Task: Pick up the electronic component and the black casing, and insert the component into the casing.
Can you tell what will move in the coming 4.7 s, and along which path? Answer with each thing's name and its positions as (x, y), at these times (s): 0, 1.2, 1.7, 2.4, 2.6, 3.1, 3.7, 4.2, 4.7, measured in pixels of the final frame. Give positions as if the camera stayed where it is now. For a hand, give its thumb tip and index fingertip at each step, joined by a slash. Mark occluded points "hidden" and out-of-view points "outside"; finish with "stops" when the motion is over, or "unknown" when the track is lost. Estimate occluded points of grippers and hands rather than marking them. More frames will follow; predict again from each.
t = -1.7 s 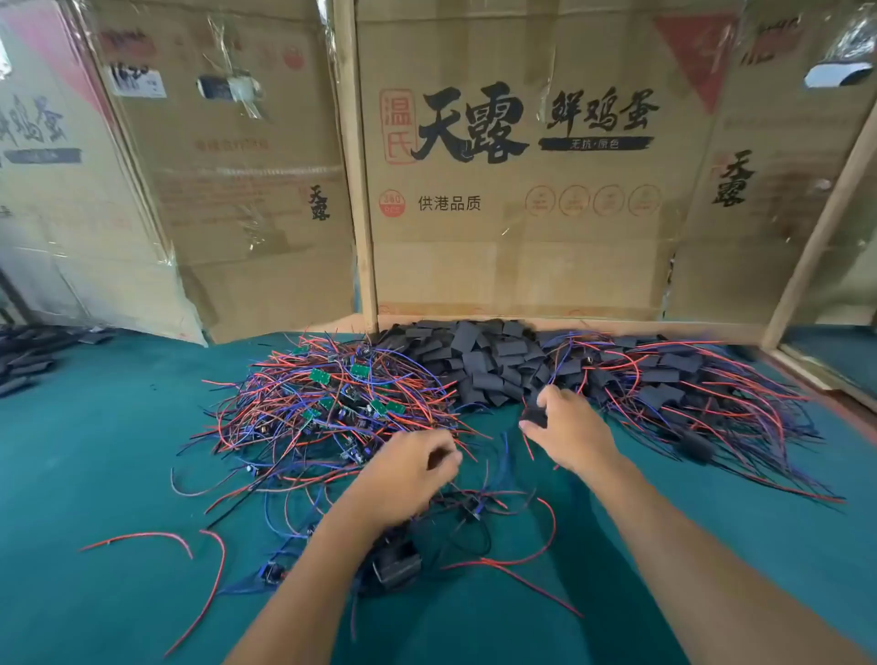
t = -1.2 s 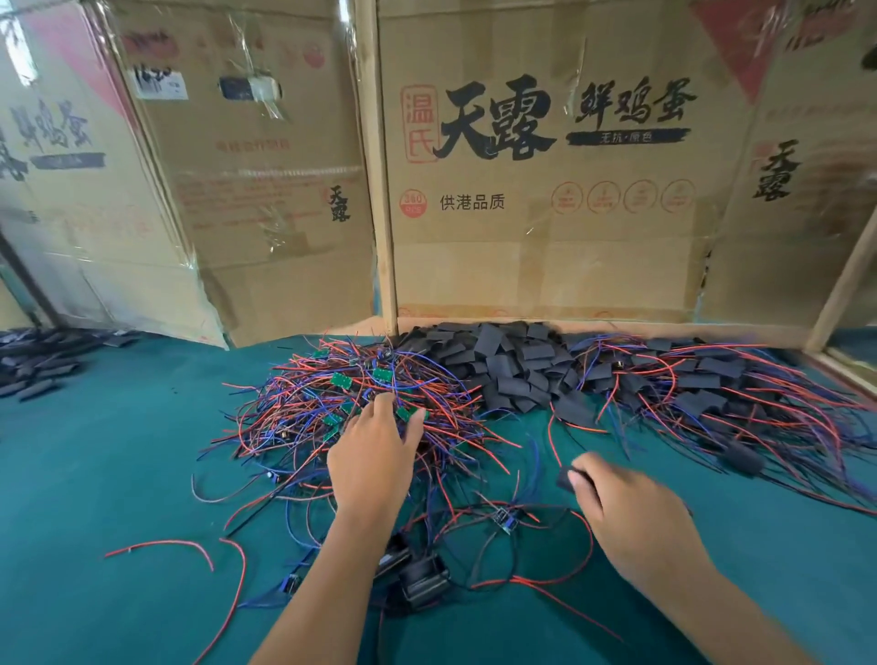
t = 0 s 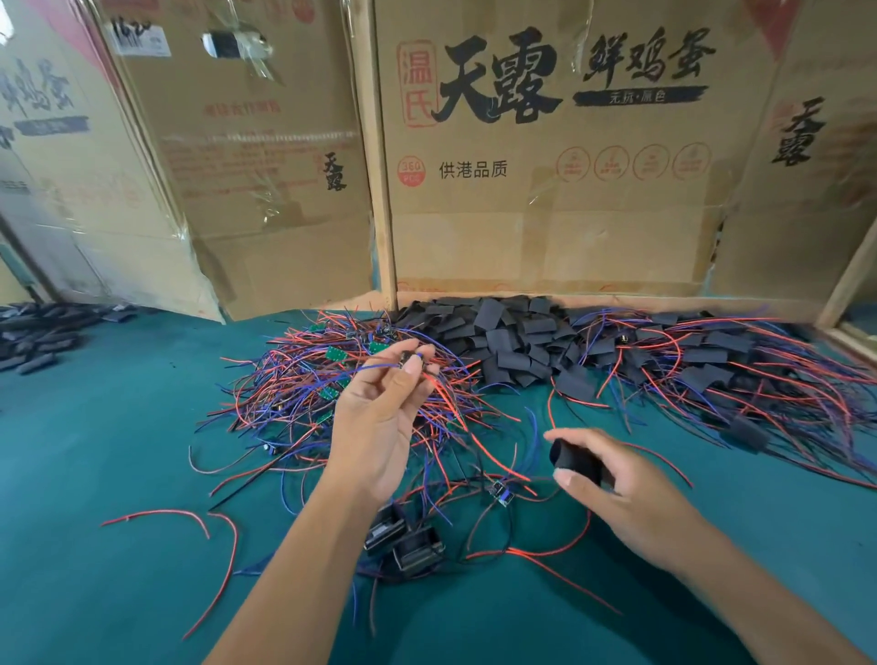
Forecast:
black sleeve casing: (577, 462) (534, 499) (523, 502) (572, 452) (573, 451) (572, 450) (565, 449) (739, 343) hidden
small circuit board with red and blue wires: (412, 359) (416, 361) (429, 366) (537, 430) (539, 427) (543, 437) (548, 443) (732, 343) hidden
left hand: (413, 365)/(416, 347) (419, 365)/(417, 349) (432, 369)/(431, 353) (534, 435)/(543, 411) (533, 435)/(538, 418) (538, 439)/(532, 435) (530, 437)/(543, 443) (515, 435)/(534, 447) (432, 376)/(449, 378)
right hand: (558, 474)/(544, 440) (512, 524)/(507, 476) (499, 525)/(514, 481) (551, 465)/(559, 430) (554, 465)/(561, 428) (556, 461)/(561, 424) (571, 471)/(571, 448) (722, 353)/(721, 334) (637, 437)/(635, 412)

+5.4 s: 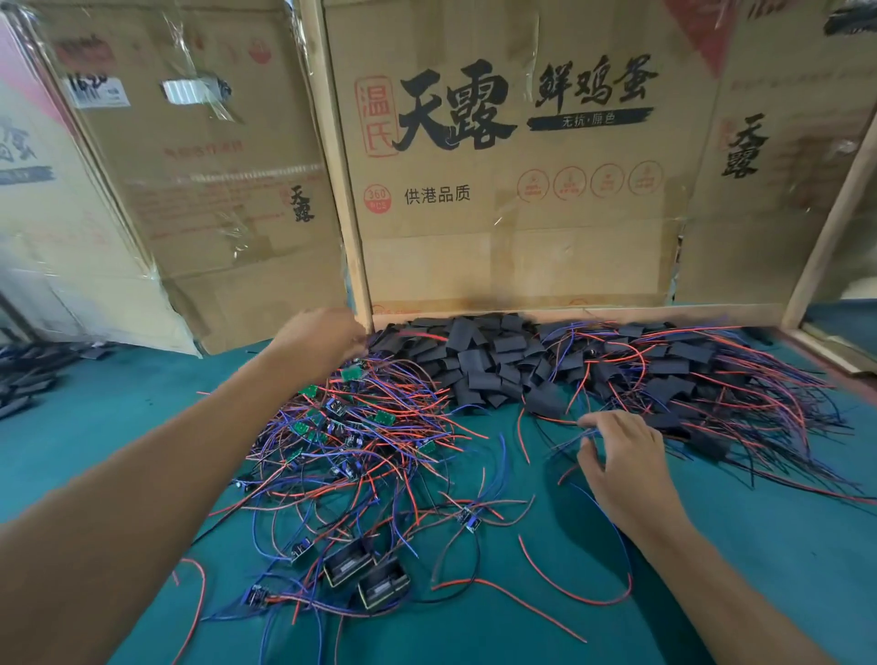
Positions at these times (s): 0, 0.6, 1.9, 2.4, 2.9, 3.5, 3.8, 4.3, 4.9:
black sleeve casing: hidden hidden (480, 491) (497, 511) (512, 470) (511, 497) (507, 512) (507, 508) (517, 501)
small circuit board with red and blue wires: hidden (447, 428) (415, 422) (369, 416) (433, 444) (430, 441) (431, 442) (448, 452) (440, 439)
left hand: (361, 345)/(351, 346) (437, 423)/(447, 408) (405, 409)/(414, 413) (388, 407)/(401, 408) (446, 438)/(467, 437) (442, 434)/(462, 431) (445, 434)/(463, 432) (463, 446)/(483, 450) (438, 428)/(472, 459)
right hand: (587, 443)/(580, 429) (588, 444)/(581, 436) (442, 526)/(477, 502) (464, 509)/(475, 521) (496, 476)/(487, 478) (485, 503)/(474, 484) (468, 519)/(492, 528) (461, 524)/(495, 533) (491, 493)/(484, 525)

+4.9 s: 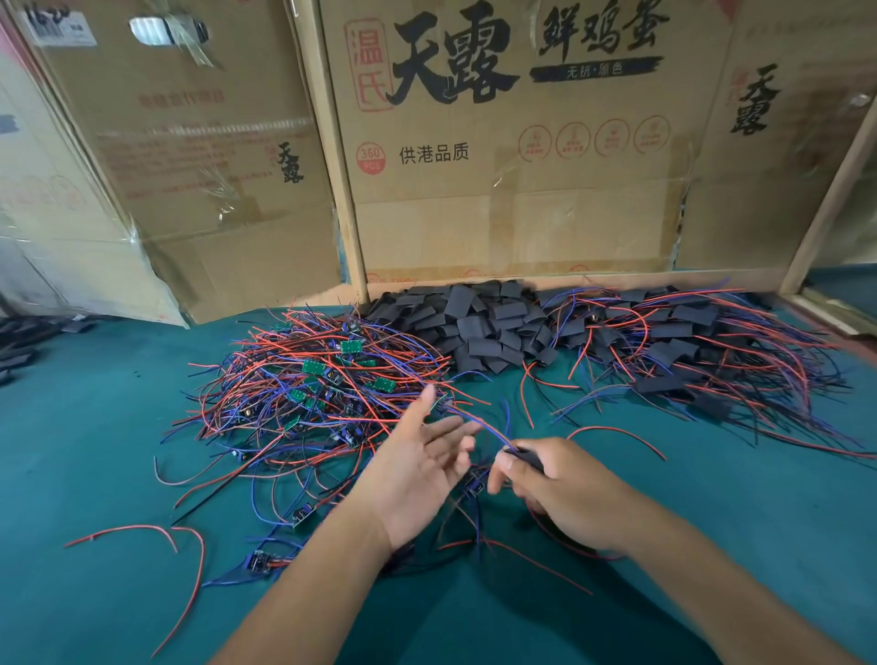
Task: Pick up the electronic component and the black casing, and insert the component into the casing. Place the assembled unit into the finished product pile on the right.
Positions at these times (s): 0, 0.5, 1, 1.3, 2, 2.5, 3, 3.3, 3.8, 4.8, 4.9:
black sleeve casing: (525, 461) (537, 461) (532, 448) (537, 477) (527, 466) (525, 473) (528, 462) (525, 479) (631, 361) hidden hidden
small circuit board with red and blue wires: (444, 402) (480, 415) (491, 434) (490, 443) (494, 454) (502, 460) (509, 455) (514, 473) (627, 361) hidden hidden
small circuit board with red and blue wires: hidden hidden hidden hidden hidden hidden hidden hidden hidden (345, 337) (355, 318)
left hand: (443, 389)/(476, 422) (472, 409)/(483, 409) (489, 414)/(488, 429) (493, 415)/(477, 449) (496, 423)/(475, 452) (504, 427)/(493, 458) (510, 441)/(497, 458) (509, 469)/(496, 472) (492, 438)/(484, 447) (408, 410)/(401, 434) (405, 404)/(401, 430)
right hand: (497, 453)/(491, 485) (510, 449)/(553, 471) (518, 449)/(518, 456) (501, 495)/(498, 438) (514, 491)/(529, 480) (513, 491)/(489, 457) (512, 482)/(496, 460) (500, 499)/(492, 475) (620, 355)/(616, 350) (357, 329)/(351, 323) (358, 316)/(356, 305)

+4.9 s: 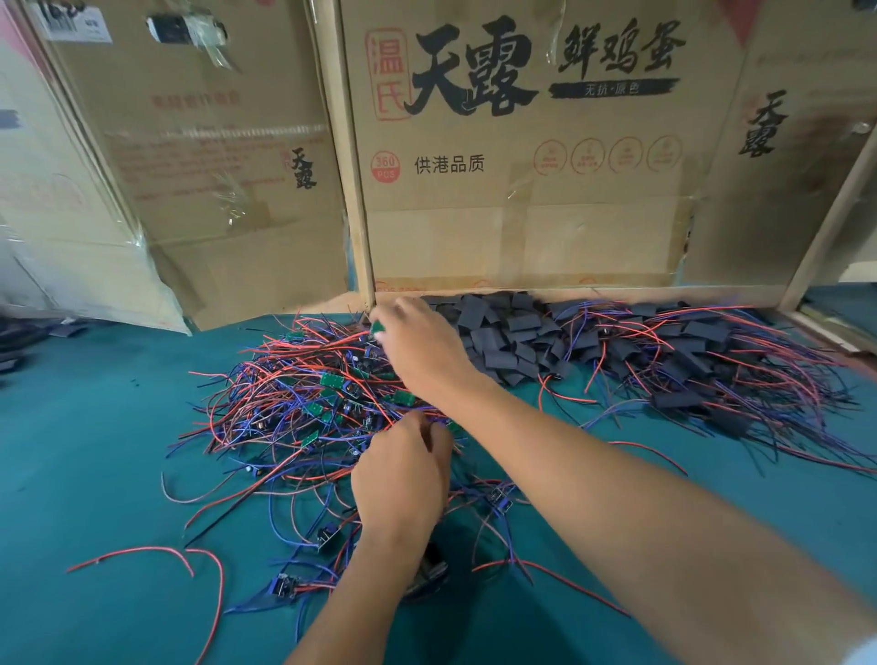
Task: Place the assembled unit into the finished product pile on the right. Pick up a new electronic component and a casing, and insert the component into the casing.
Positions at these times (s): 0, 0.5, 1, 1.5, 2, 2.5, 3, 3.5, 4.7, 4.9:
small circuit board with red and blue wires: (377, 329) (402, 398) (398, 403) (405, 401) (399, 398) (414, 405) (416, 406) (462, 423) (519, 450) (524, 449)
black sleeve casing: hidden hidden hidden (593, 404) (602, 434) (590, 432) (591, 427) (561, 446) (542, 454) (541, 451)
left hand: (431, 419)/(426, 446) (417, 380)/(424, 396) (424, 396)/(422, 400) (427, 396)/(441, 392) (423, 397)/(440, 393) (439, 405)/(453, 402) (440, 407)/(458, 406) (475, 413)/(506, 423) (516, 422)/(518, 469) (515, 444)/(514, 469)
right hand: (381, 328)/(377, 316) (479, 302)/(474, 296) (489, 368)/(503, 353) (581, 414)/(574, 396) (593, 456)/(583, 417) (573, 452)/(571, 416) (583, 445)/(571, 407) (552, 460)/(549, 431) (532, 471)/(539, 448) (536, 468)/(536, 438)

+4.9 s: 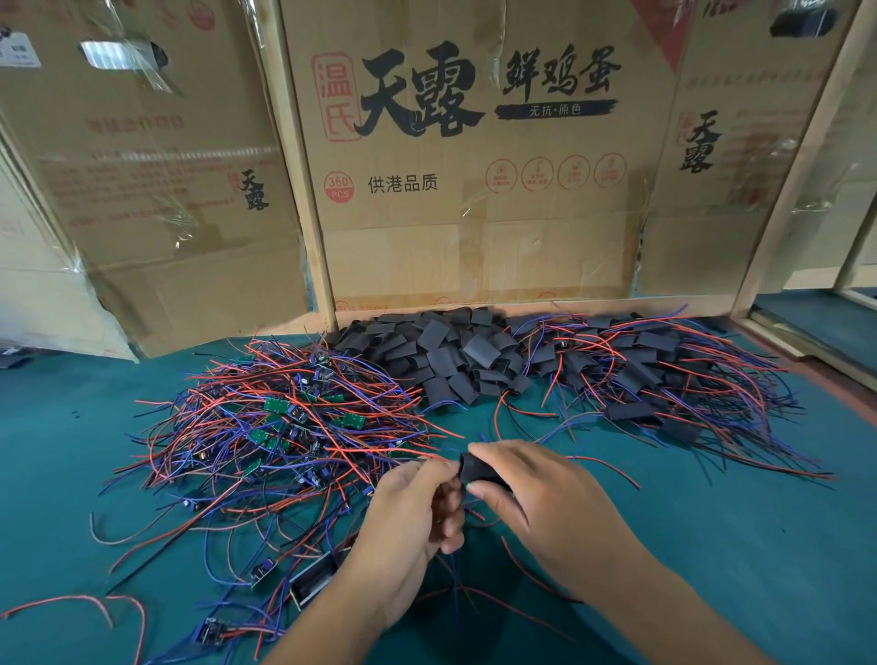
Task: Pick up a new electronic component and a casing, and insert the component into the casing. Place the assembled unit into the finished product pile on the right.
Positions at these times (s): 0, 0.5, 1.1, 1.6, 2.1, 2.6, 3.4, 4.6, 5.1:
small circuit board with red and blue wires: hidden hidden hidden hidden (426, 439) (408, 446) (390, 423) (410, 444) (478, 483)
black sleeve casing: hidden hidden hidden hidden hidden (474, 350) (536, 398) (570, 447) (504, 485)
left hand: (457, 466)/(452, 493) (465, 493)/(450, 505) (452, 467)/(438, 487) (473, 505)/(454, 511) (459, 467)/(424, 460) (429, 442)/(445, 433) (408, 424)/(413, 392) (418, 442)/(433, 436) (504, 491)/(484, 458)
right hand: (478, 490)/(479, 459) (477, 481)/(472, 462) (605, 321)/(625, 286) (384, 454)/(397, 436) (435, 435)/(466, 430) (479, 345)/(481, 342) (511, 387)/(501, 404) (560, 460)/(546, 419) (493, 512)/(496, 476)

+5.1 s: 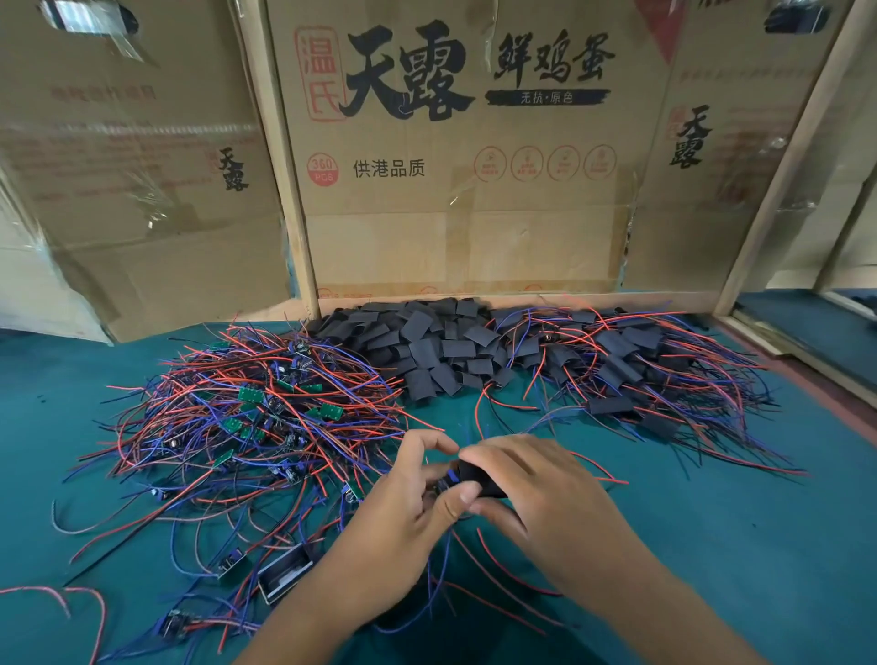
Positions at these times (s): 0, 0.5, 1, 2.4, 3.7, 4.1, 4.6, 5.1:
small circuit board with red and blue wires: hidden hidden hidden hidden (363, 405) (403, 420) (374, 411) (314, 411)
left hand: (478, 485)/(461, 451) (463, 471)/(459, 473) (465, 474)/(460, 486) (416, 459)/(425, 465) (351, 414)/(366, 419) (332, 410)/(344, 430) (379, 401)/(385, 441) (315, 395)/(333, 420)
right hand: (468, 505)/(473, 469) (471, 496)/(470, 463) (470, 501)/(467, 464) (574, 319)/(585, 275) (359, 410)/(358, 399) (391, 437)/(397, 422) (375, 442)/(359, 400) (410, 387)/(433, 383)

